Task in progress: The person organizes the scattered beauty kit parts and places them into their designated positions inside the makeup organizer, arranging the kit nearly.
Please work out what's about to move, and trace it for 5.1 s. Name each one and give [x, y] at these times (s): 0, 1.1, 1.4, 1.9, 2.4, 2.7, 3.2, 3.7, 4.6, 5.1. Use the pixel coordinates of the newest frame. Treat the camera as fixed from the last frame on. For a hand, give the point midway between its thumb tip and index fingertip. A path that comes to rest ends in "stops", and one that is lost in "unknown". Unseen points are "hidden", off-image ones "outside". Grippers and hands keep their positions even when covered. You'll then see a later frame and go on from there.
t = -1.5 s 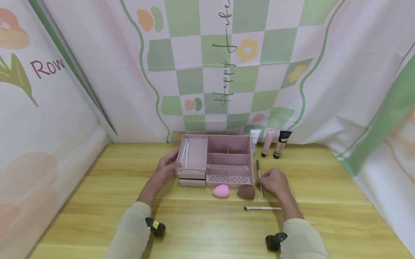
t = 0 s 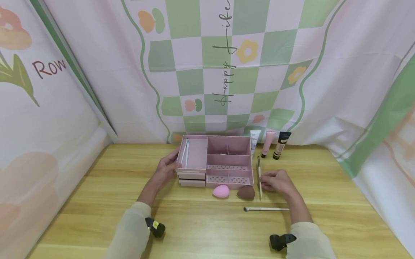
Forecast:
slim cream makeup brush: [259, 178] [257, 172] [256, 171] [253, 171] [250, 170] [248, 170] [243, 168] [240, 166] [234, 165] [230, 162]
right hand: [269, 179] [266, 174] [265, 172] [263, 171] [259, 171] [256, 170] [251, 169] [249, 169] [243, 166] [239, 164]

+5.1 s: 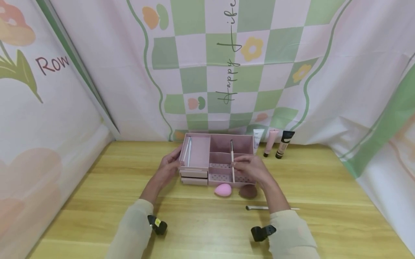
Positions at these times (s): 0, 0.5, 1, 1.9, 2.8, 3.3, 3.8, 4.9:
slim cream makeup brush: [233, 161] [226, 157] [220, 155] [211, 147] [202, 147] [199, 150] stops
right hand: [242, 163] [234, 158] [229, 156] [219, 149] [210, 150] [207, 153] stops

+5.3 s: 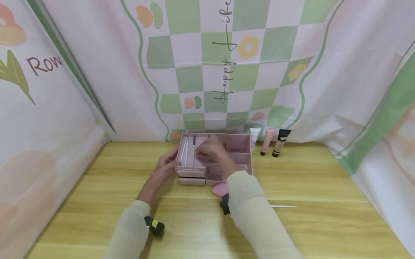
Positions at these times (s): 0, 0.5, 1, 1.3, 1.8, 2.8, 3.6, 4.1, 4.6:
right hand: [205, 151] [208, 149] [223, 144] [231, 143] [246, 151] [273, 191] [273, 209] stops

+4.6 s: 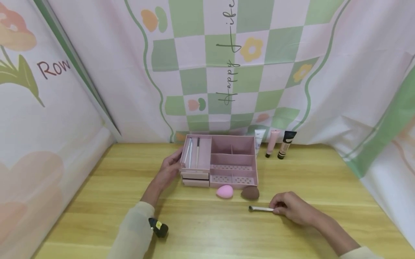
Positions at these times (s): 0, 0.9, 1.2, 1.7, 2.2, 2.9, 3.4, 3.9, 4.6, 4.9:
white makeup brush with dark bristles: [274, 210] [273, 204] [272, 200] [268, 192] [262, 183] [255, 173] [246, 166] [238, 158] [233, 156] [233, 158]
right hand: [279, 211] [280, 206] [279, 202] [275, 192] [270, 185] [262, 175] [253, 167] [246, 159] [240, 156] [240, 158]

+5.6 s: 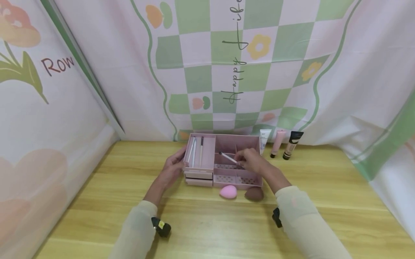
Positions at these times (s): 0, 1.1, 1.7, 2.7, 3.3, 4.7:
white makeup brush with dark bristles: [238, 163] [235, 168] [234, 169] stops
right hand: [245, 163] [243, 167] [243, 167] [245, 162] [255, 158] [241, 194]

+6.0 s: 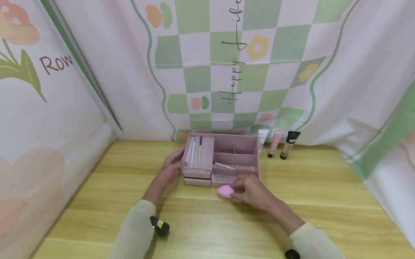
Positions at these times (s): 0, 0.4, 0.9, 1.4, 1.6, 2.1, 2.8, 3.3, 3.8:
pink makeup sponge: [226, 191] [226, 188] [227, 180] [225, 174] [224, 174] stops
right hand: [238, 192] [239, 190] [240, 182] [238, 176] [236, 175] [235, 178] [235, 178] [236, 178] [247, 182]

